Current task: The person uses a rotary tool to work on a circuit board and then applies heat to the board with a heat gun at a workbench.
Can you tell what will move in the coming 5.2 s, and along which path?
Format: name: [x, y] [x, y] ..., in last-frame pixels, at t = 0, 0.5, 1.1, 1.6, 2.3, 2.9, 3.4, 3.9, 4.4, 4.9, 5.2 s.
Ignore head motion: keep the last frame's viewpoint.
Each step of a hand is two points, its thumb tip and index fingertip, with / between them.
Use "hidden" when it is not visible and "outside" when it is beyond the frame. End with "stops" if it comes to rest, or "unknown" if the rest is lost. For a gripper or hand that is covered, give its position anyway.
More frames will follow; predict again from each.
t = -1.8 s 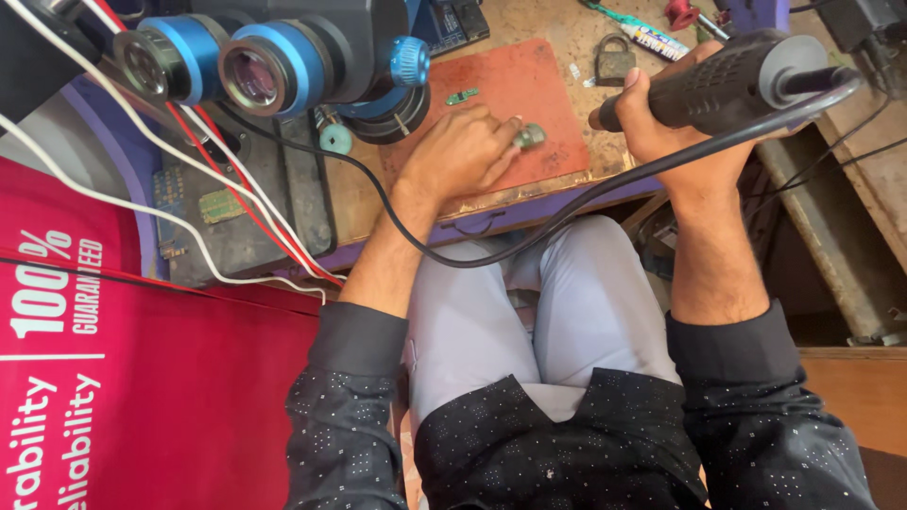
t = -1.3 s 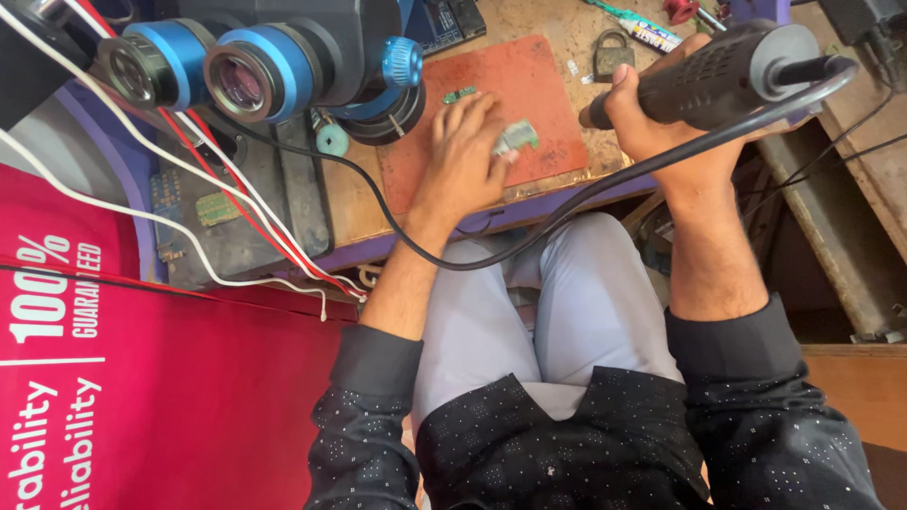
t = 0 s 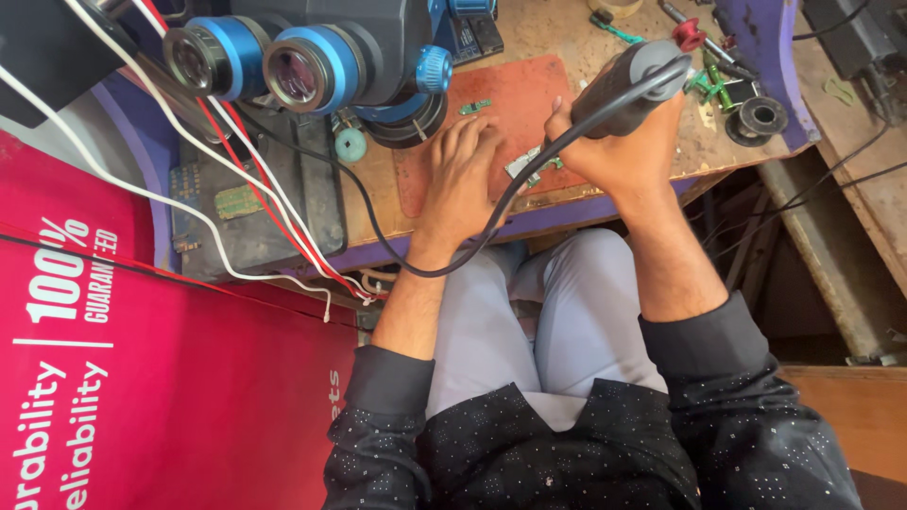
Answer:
black hot air gun: [624, 93] [616, 97] [601, 94] [611, 100] [642, 95] [635, 82] [632, 91] [628, 85] [630, 93] [627, 94] [637, 105]
left hand: [523, 182]/[500, 137] [514, 181]/[501, 139] [466, 168]/[476, 151] [462, 159]/[474, 149] [465, 158]/[476, 149] [465, 172]/[474, 166] [492, 214]/[500, 186] [493, 214]/[504, 185] [506, 212]/[502, 189] [517, 216]/[507, 188] [517, 195]/[508, 187]
right hand: [560, 102]/[590, 115] [557, 113]/[586, 106] [535, 114]/[563, 118] [546, 110]/[565, 126] [567, 106]/[587, 118] [571, 78]/[594, 86] [569, 97]/[579, 70] [569, 94]/[574, 75] [569, 95]/[577, 78] [568, 91]/[576, 77] [576, 102]/[585, 88]

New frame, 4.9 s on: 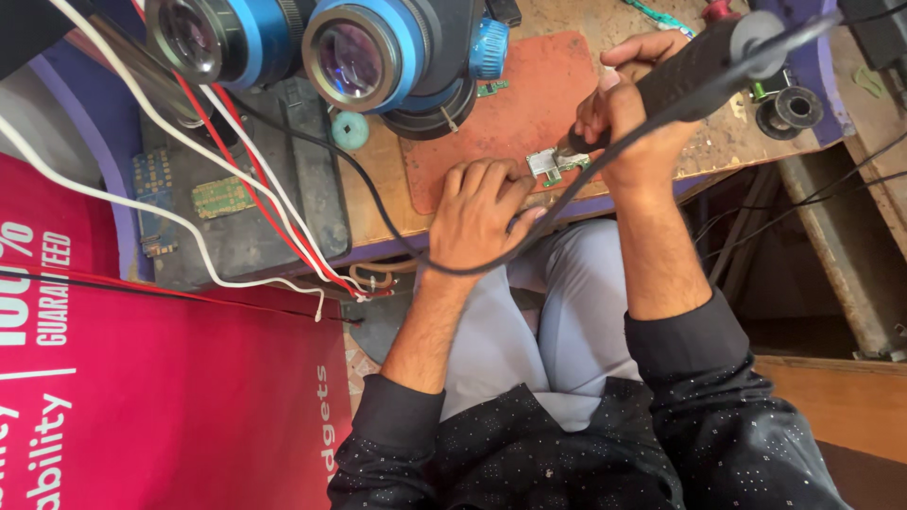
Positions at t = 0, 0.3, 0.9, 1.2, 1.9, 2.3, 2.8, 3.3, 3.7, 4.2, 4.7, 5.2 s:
black hot air gun: [683, 79] [695, 94] [708, 87] [707, 92] [697, 91] [684, 94] [702, 159] [705, 224] [693, 228] [690, 226] [702, 236] [713, 225]
left hand: [540, 213]/[530, 181] [543, 190]/[532, 180] [543, 186]/[531, 180] [541, 184]/[529, 177] [546, 186]/[531, 176] [548, 185]/[533, 176] [546, 186]/[530, 174] [544, 187]/[523, 158] [546, 189]/[490, 127] [525, 190]/[498, 130] [524, 188]/[499, 132] [513, 183]/[498, 134]
right hand: [612, 73]/[623, 56] [621, 87]/[634, 71] [639, 81]/[647, 68] [632, 84]/[643, 80] [621, 80]/[637, 72] [607, 83]/[621, 75] [641, 123]/[658, 116] [666, 169]/[682, 172] [661, 182]/[669, 182] [657, 181]/[666, 176] [673, 185]/[694, 177] [691, 181]/[693, 176]

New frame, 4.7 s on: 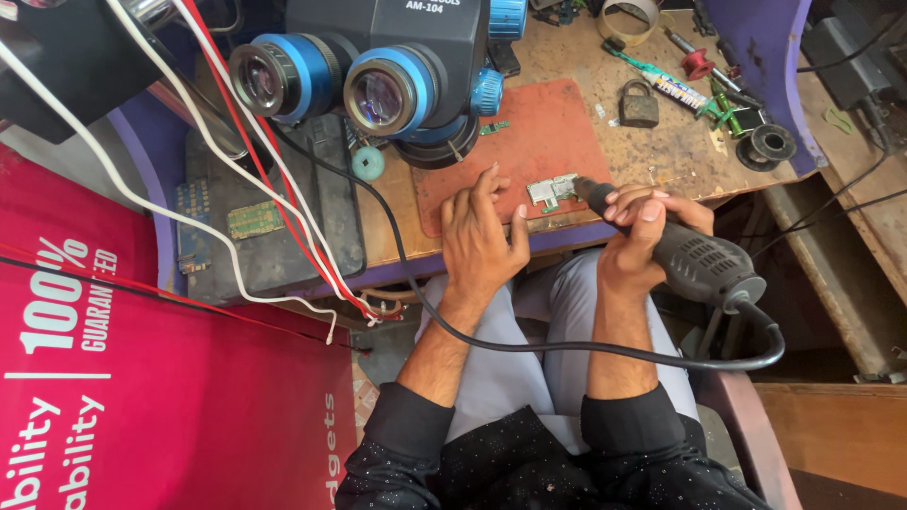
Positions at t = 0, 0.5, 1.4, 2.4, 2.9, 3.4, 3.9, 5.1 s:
black hot air gun: [677, 251] [686, 241] [690, 250] [686, 187] [694, 142] [674, 118] [665, 118] [673, 128]
left hand: [519, 213]/[495, 164] [509, 209]/[493, 165] [498, 212]/[492, 166] [504, 207]/[499, 171] [506, 210]/[504, 190] [503, 223]/[514, 202] [499, 222]/[508, 197] [496, 220]/[503, 191]
right hand: [649, 206]/[667, 200] [664, 202]/[667, 198] [656, 212]/[665, 205] [646, 144]/[657, 146] [647, 109]/[652, 136] [621, 102]/[634, 115] [607, 113]/[621, 122] [617, 117]/[640, 126]

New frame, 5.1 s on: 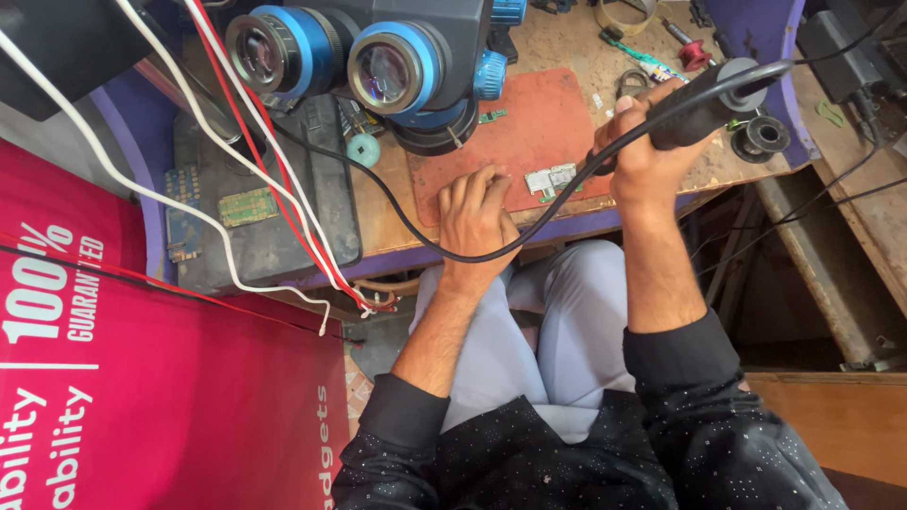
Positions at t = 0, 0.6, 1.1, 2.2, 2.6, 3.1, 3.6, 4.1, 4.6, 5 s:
black hot air gun: [683, 118] [693, 122] [689, 113] [644, 114] [657, 131] [660, 126] [636, 112] [656, 101] [687, 107] [650, 117]
right hand: [627, 104]/[649, 115] [637, 109]/[651, 125] [636, 92]/[647, 109] [584, 104]/[599, 115] [596, 126]/[609, 135] [602, 113]/[619, 123] [578, 102]/[595, 114] [596, 96]/[613, 107] [628, 94]/[646, 111] [592, 105]/[607, 119]

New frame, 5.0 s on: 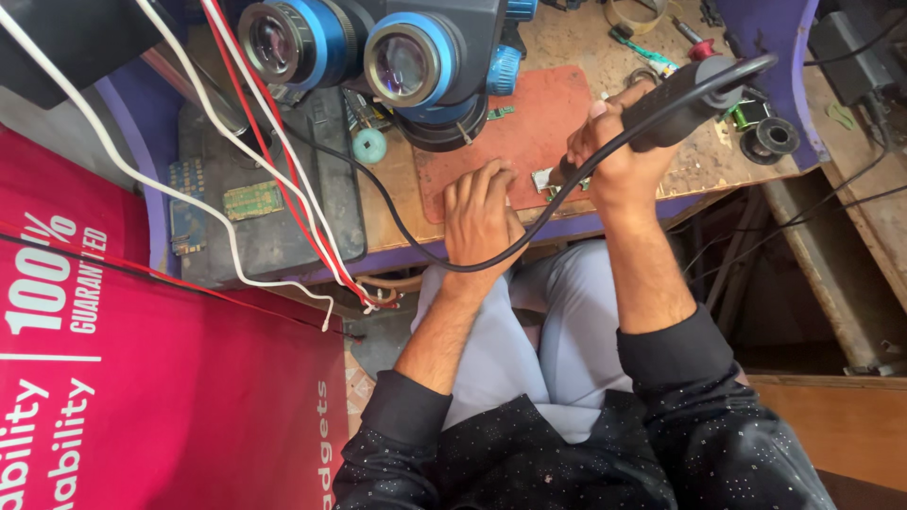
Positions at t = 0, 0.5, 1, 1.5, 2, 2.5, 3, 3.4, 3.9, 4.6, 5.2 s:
black hot air gun: [660, 116] [659, 124] [668, 141] [666, 133] [704, 139] [679, 119] [669, 114] [664, 117] [674, 136] [652, 132] [685, 106]
right hand: [602, 104]/[616, 118] [597, 116]/[611, 127] [603, 129]/[619, 142] [611, 117]/[627, 131] [648, 120]/[660, 135] [622, 103]/[637, 120] [615, 94]/[629, 111] [606, 104]/[619, 119] [613, 125]/[630, 139] [597, 115]/[609, 130] [632, 91]/[644, 105]

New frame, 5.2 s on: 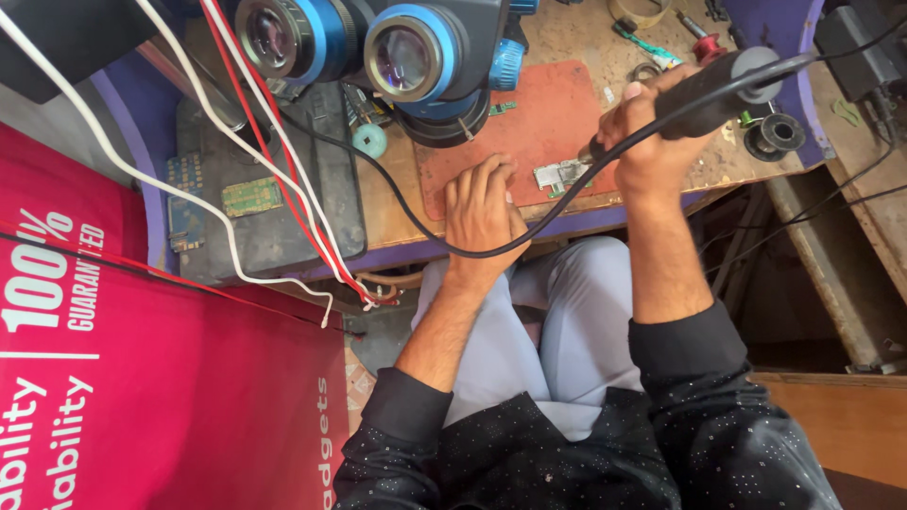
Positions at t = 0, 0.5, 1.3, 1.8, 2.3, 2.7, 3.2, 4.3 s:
black hot air gun: [692, 103] [687, 134] [708, 141] [669, 132] [681, 139] [677, 143] [697, 143] [747, 266]
left hand: [505, 201]/[511, 165] [507, 204]/[512, 166] [506, 203]/[512, 164] [506, 201]/[512, 165] [505, 202]/[511, 164] [505, 202]/[510, 163] [507, 201]/[512, 164] [547, 122]/[534, 78]
right hand: [638, 88]/[650, 102] [629, 116]/[643, 131] [654, 117]/[666, 131] [618, 107]/[631, 122] [622, 118]/[636, 136] [617, 124]/[633, 141] [645, 115]/[661, 132] [722, 218]/[732, 239]

